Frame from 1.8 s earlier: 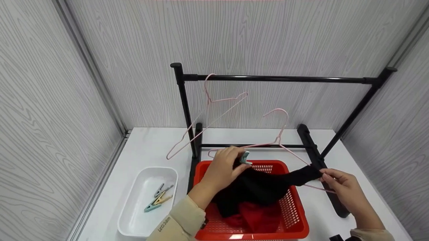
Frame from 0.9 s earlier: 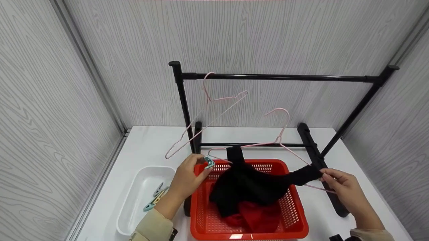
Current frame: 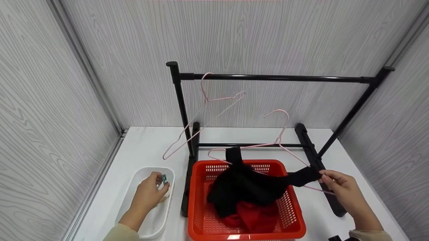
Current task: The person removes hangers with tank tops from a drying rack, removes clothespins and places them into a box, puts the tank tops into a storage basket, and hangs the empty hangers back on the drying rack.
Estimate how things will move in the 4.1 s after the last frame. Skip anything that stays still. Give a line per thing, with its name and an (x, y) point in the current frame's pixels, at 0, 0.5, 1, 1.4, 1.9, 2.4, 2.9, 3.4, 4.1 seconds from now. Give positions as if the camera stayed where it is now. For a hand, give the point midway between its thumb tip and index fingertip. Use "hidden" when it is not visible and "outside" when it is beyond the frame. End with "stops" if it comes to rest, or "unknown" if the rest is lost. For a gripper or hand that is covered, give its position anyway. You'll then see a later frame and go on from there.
teal clothespin: (164, 179) (158, 189) (157, 193) (159, 192) (158, 193) (157, 194) stops
left hand: (164, 177) (154, 186) (152, 192) (154, 189) (164, 183) (182, 169) (209, 153) (228, 148) (226, 154)

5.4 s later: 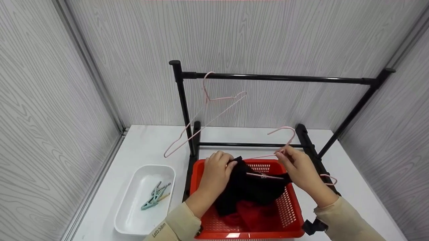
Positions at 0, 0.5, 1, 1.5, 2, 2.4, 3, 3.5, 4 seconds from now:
pink wire hanger: (276, 157) (281, 157) (286, 157) (287, 156) (285, 158) (283, 158) (282, 157) (280, 158) (279, 159)
left hand: (232, 158) (226, 154) (212, 154) (210, 163) (215, 174) (220, 182) (218, 175) (228, 161) (241, 156)
right hand: (273, 152) (280, 153) (285, 152) (285, 152) (283, 153) (282, 152) (280, 153) (278, 154) (277, 155)

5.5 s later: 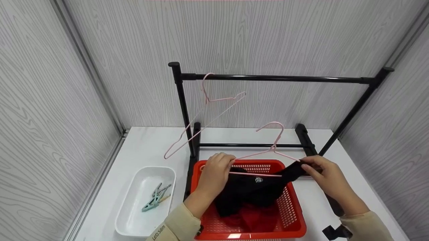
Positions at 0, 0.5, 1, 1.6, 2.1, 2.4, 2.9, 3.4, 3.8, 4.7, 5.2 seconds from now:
pink wire hanger: (271, 153) (269, 152) (260, 151) (247, 146) (244, 143) (244, 141) (247, 142) stops
left hand: (232, 157) (230, 157) (222, 154) (211, 151) (208, 149) (208, 149) (211, 149) stops
right hand: (299, 160) (301, 161) (308, 158) (313, 161) (307, 165) (297, 167) (280, 172) (269, 181) (267, 183) (284, 165) (294, 153)

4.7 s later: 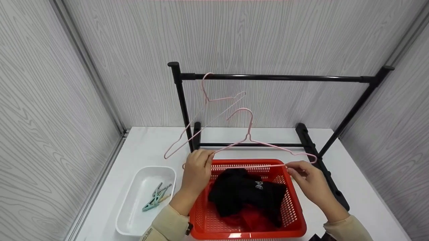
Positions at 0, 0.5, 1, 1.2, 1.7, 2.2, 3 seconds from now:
right hand: (284, 165) (294, 152) (296, 151) (293, 153) stops

